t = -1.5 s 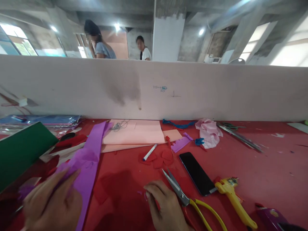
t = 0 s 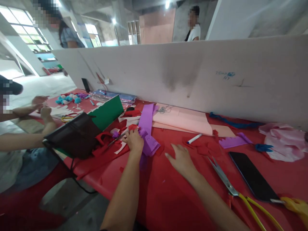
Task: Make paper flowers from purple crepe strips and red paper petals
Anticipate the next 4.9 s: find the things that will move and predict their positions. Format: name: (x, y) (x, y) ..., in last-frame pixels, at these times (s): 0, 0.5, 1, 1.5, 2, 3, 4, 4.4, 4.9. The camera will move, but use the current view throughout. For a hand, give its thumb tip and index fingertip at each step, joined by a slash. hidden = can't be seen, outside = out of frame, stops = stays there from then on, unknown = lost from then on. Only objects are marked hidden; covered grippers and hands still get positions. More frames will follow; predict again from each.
wide purple crepe piece with scalloped markings: (147, 142) (144, 134) (136, 129) stops
white pen: (194, 139) (194, 139) (191, 140) (187, 137) (193, 135) (196, 137) stops
scissors with red and yellow handles: (234, 192) (234, 192) (234, 192) (234, 192) (234, 192) (229, 189) outside outside outside
red paper petal: (214, 148) (214, 148) (214, 148) (214, 148) (214, 148) (214, 148) (214, 148) (212, 146) (218, 144)
left hand: (139, 136)/(138, 130) (130, 129)/(131, 124) (158, 135)/(162, 132) (169, 145)/(172, 143) (175, 150)/(180, 146) (183, 150)/(186, 149) (203, 156)/(200, 152) (201, 155)/(197, 152) (203, 153)/(199, 150)
right hand: (168, 153)/(171, 147) (162, 146)/(163, 142) (190, 135)/(188, 133) (189, 142)/(190, 138) (193, 138)/(194, 136) (250, 229)/(243, 200) (281, 158)/(281, 157) (208, 145)/(209, 141) (218, 144)/(220, 144)

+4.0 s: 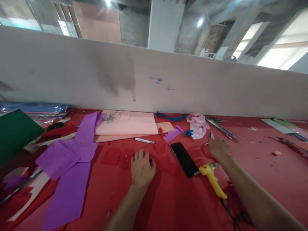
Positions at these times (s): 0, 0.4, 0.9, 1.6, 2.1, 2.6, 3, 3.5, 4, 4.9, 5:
small red paper flower on a wire stem: (161, 131) (161, 131) (161, 131) (161, 131) (161, 131) (161, 131) (161, 131) (162, 128) (162, 158) (165, 141) (166, 132)
red paper petal: (168, 165) (168, 165) (168, 165) (170, 163) (164, 164) stops
red paper petal: (159, 146) (159, 145) (161, 142) (160, 162) hidden hidden hidden hidden hidden hidden hidden
left hand: (151, 159)/(149, 155) (149, 159)/(147, 157) (150, 156)/(148, 154) (162, 165)/(161, 161) (150, 161)/(156, 154) (147, 158)/(151, 162) (149, 159)/(153, 162) (153, 155)/(156, 149) (161, 160)/(164, 159) (157, 157)/(158, 152) (156, 159)/(158, 151)
right hand: (196, 140)/(196, 138) (156, 144)/(157, 140) (162, 142)/(163, 142) (167, 156)/(165, 156) (169, 164)/(164, 163) (165, 144)/(167, 144) (165, 141)/(167, 141) (164, 144)/(164, 146) (163, 162)/(159, 161) (165, 156)/(163, 158) (169, 148)/(167, 149)

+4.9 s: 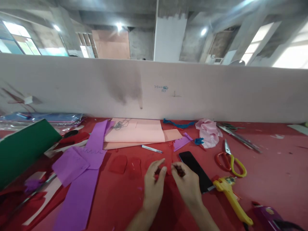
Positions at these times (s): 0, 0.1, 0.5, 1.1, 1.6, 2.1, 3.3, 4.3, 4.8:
small red paper flower on a wire stem: (172, 149) (173, 139) (166, 138) stops
small purple crepe strip with a rolled flower end: (182, 142) (182, 142) (182, 142) (182, 142) (184, 125) (155, 174) (161, 185) (179, 156) (162, 165)
left hand: (165, 166)/(165, 161) (163, 168)/(165, 160) (161, 173)/(167, 164) (164, 175)/(168, 187) (168, 175)/(172, 171) (144, 154)/(158, 165) (171, 182)/(168, 166) (164, 174)/(172, 176) (166, 173)/(165, 160)
right hand: (173, 165)/(171, 167) (177, 156)/(175, 158) (175, 145)/(174, 148) (190, 137)/(192, 135) (193, 123)/(193, 122) (166, 172)/(165, 170) (167, 173)/(163, 168) (181, 164)/(180, 164) (166, 173)/(165, 173)

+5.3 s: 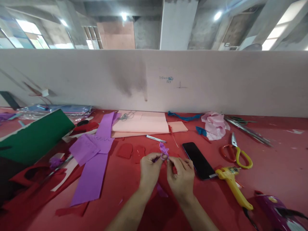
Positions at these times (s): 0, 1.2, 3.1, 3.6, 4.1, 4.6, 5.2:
small purple crepe strip with a rolled flower end: (164, 151) (174, 126) (172, 130) stops
bundle of silver stem wires: hidden hidden (29, 180) (45, 169) (53, 166) (30, 160) (70, 173)
left hand: (165, 157)/(168, 157) (167, 158)/(171, 161) (142, 169)/(146, 160) (57, 170)/(53, 167) (61, 167)/(56, 164) (27, 172)/(36, 167) (67, 183)/(77, 179)
right hand: (169, 160)/(167, 160) (177, 131)/(177, 129) (176, 150)/(174, 147) unknown

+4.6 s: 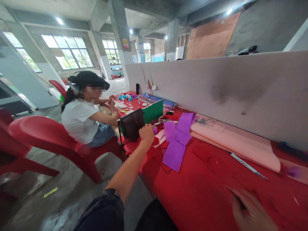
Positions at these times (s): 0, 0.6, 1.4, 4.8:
bundle of silver stem wires: (158, 124) (189, 144) (205, 164) (210, 168)
left hand: (150, 128)/(151, 128) (169, 147)/(171, 149) (178, 165)/(181, 165) (180, 169)/(184, 169)
right hand: (233, 198)/(227, 190) (209, 162)/(208, 161) (219, 168)/(221, 169) (237, 174)/(239, 173)

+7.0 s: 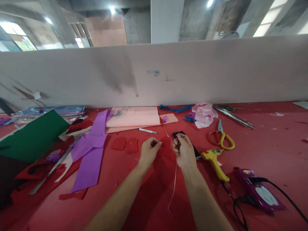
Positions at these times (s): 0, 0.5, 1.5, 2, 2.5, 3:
single thin stem wire: (176, 168) (171, 164) (160, 156) (161, 156) (160, 161) (160, 162)
red paper petal: (164, 144) (148, 145) (146, 146) (148, 146) stops
left hand: (162, 142)/(160, 145) (150, 145)/(145, 143) (149, 145)/(150, 146) (149, 145)/(148, 142) (152, 149)/(152, 146) (150, 147)/(152, 147)
right hand: (176, 136)/(179, 137) (153, 143)/(156, 145) (152, 145)/(153, 146) stops

